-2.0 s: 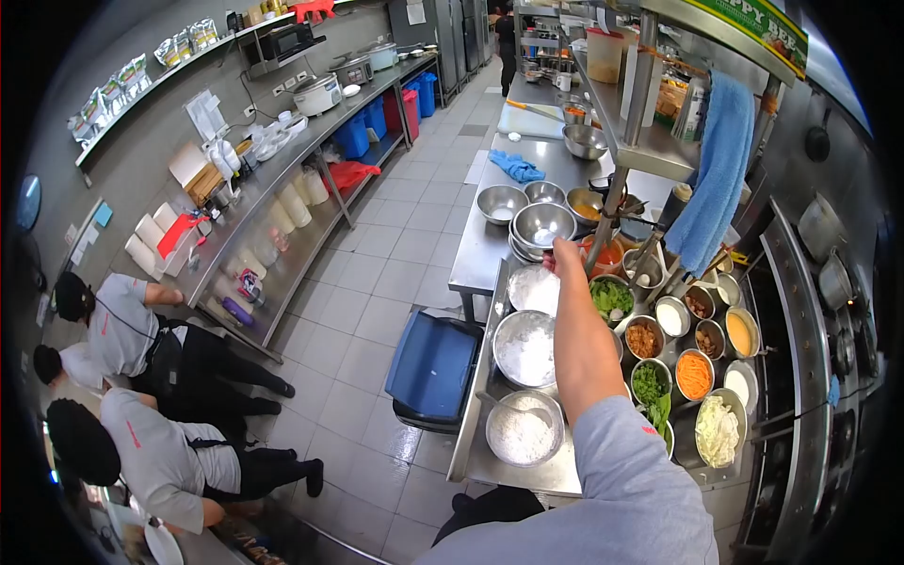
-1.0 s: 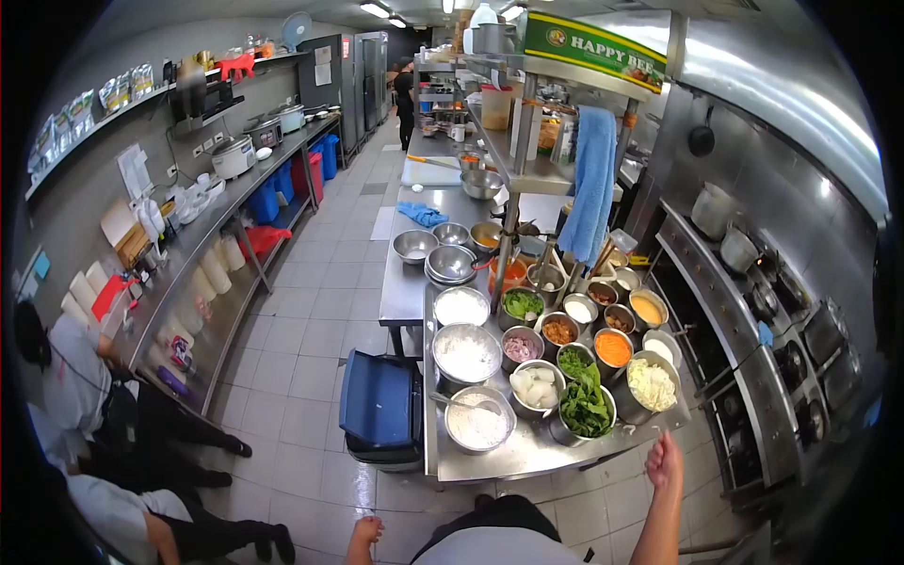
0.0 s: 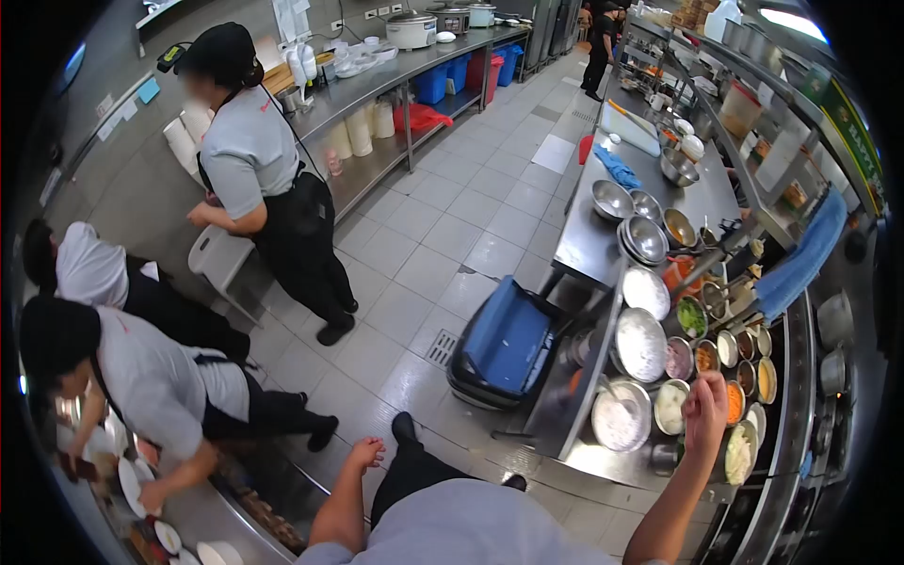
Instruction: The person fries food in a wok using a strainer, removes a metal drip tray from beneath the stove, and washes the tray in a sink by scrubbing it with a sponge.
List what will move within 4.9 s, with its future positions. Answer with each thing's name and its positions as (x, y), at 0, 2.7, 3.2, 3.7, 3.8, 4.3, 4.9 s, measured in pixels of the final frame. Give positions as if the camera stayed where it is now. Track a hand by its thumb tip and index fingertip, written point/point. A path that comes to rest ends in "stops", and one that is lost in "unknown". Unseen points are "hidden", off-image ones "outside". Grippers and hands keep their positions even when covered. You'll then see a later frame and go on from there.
white paper order ticket: hidden (684, 63) (700, 68) (713, 72) (711, 67) (710, 88) hidden
left hand: (384, 439)/(385, 438) (467, 124)/(467, 129) unknown
right hand: (702, 378)/(702, 374) (682, 66)/(685, 60) unknown

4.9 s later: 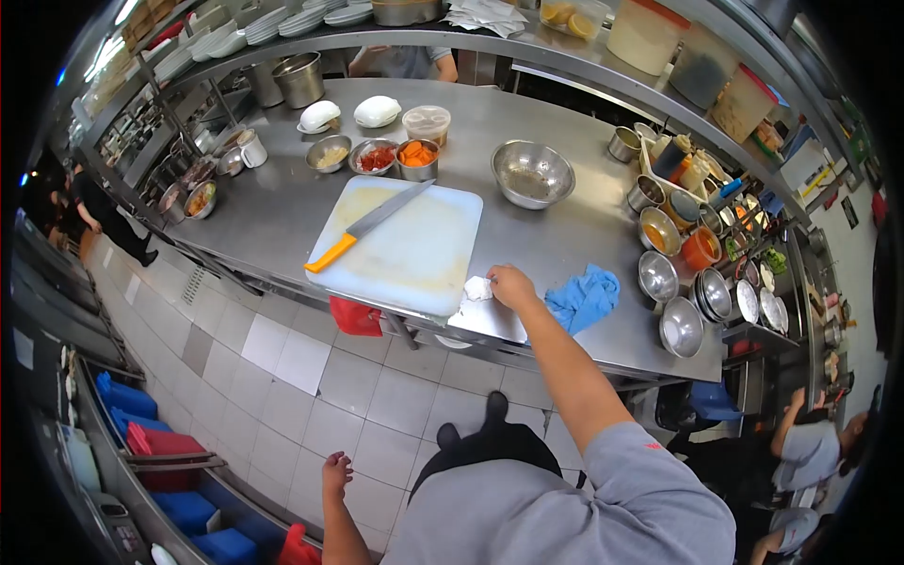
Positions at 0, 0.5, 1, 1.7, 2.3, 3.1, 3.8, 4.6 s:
crumpled white tissue: (477, 288) (548, 408) (673, 468) hidden hidden hidden hidden hidden
left hand: (345, 455)/(345, 451) (396, 489)/(396, 490) (504, 422)/(497, 417) (672, 462)/(664, 458) (762, 462)/(756, 462) (773, 423)/(769, 422) (793, 367)/(788, 366) (805, 293)/(799, 290)
right hand: (493, 281)/(491, 276) (562, 409)/(566, 408) (675, 477)/(673, 481) (692, 522)/(688, 527) (693, 549)/(689, 549) (748, 508)/(746, 508) (775, 420)/(772, 420) (778, 320)/(776, 319)

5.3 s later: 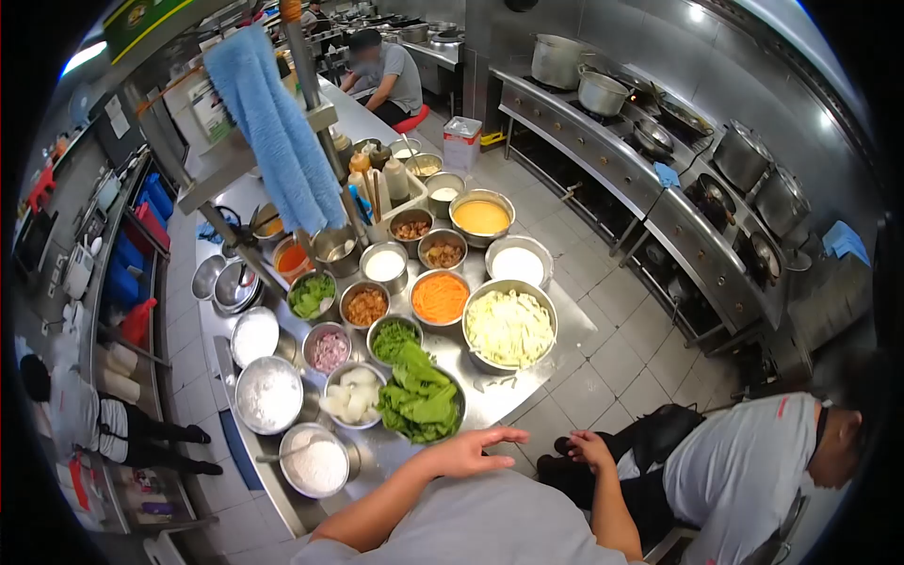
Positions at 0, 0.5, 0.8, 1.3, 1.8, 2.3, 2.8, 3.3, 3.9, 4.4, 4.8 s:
left hand: (509, 460)/(525, 434) (489, 384)/(498, 350) (521, 345)/(515, 312) (553, 318)/(543, 306) (567, 297)/(566, 276) (646, 240)/(644, 231) (636, 228)/(631, 224) (562, 273)/(554, 278) (524, 177)/(519, 183) (529, 173)/(526, 181) (533, 154)/(531, 160)
right hand: (572, 434)/(571, 431) (590, 403)/(600, 392) (597, 391)/(601, 400) (612, 361)/(616, 369) (627, 355)/(635, 364) (654, 311)/(655, 318) (672, 301)/(671, 307) (636, 246)/(635, 250) (620, 205)/(621, 208) (586, 160)/(588, 164) (578, 112)/(574, 117)

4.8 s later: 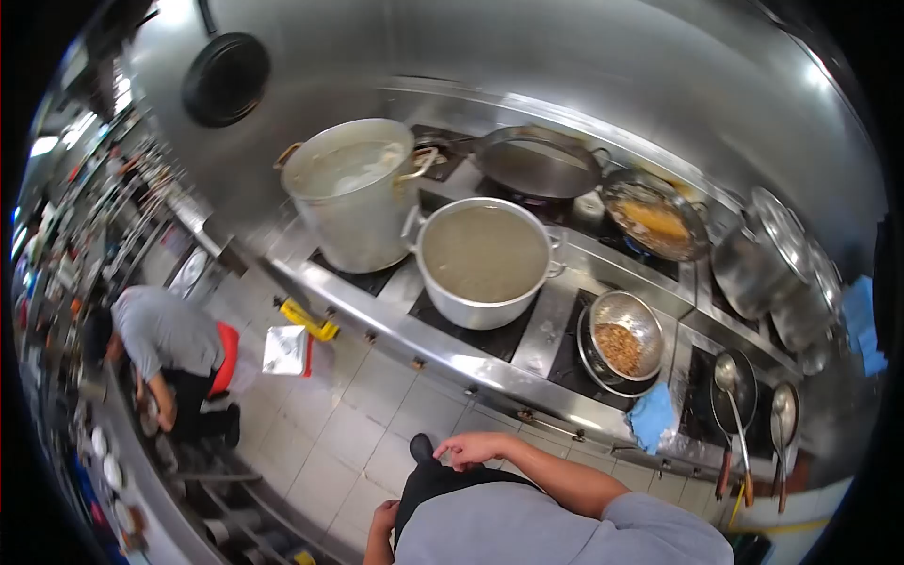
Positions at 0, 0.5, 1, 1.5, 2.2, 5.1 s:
left hand: (399, 499)/(401, 500) (382, 424)/(381, 426) (370, 424)/(371, 428) (389, 436)/(388, 437) (396, 430)/(397, 436) unknown
right hand: (447, 459)/(443, 458) (628, 274)/(612, 266) (647, 234)/(635, 240) (642, 223)/(622, 223) (675, 252)/(668, 251) unknown

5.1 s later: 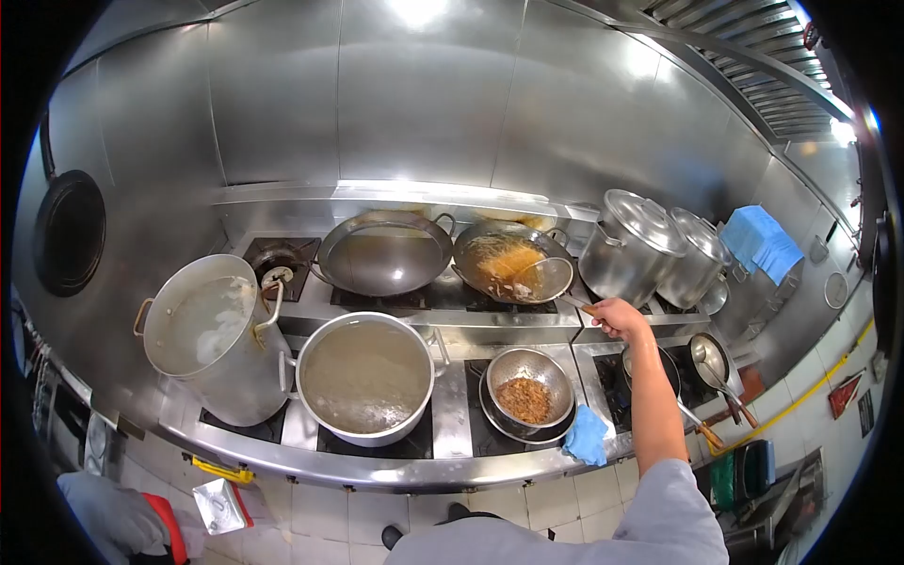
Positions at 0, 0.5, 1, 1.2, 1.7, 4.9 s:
mesh strainer with wooden handle: hidden hidden (502, 249) (513, 248) (537, 236) hidden

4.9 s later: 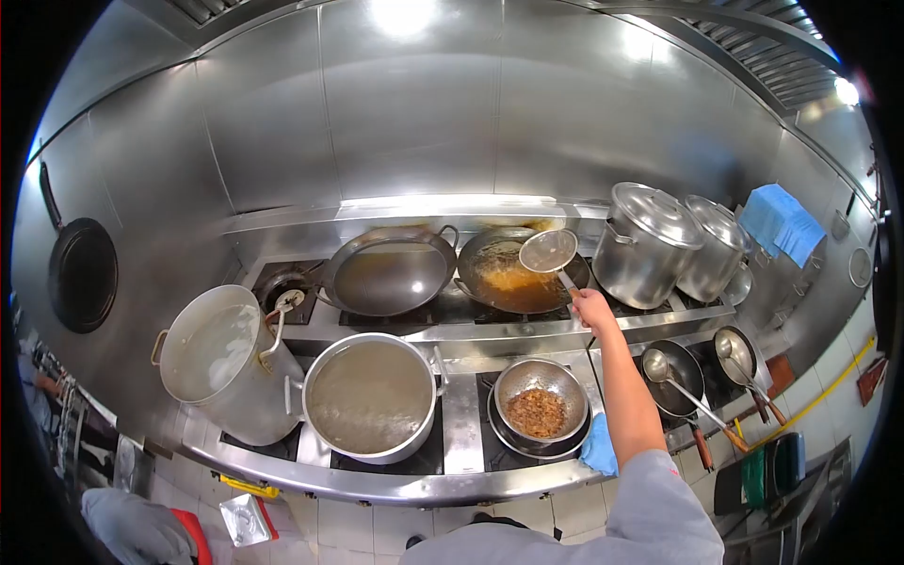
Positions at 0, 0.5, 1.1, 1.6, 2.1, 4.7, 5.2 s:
mesh strainer with wooden handle: hidden hidden (526, 275) (567, 328) (536, 408) hidden hidden

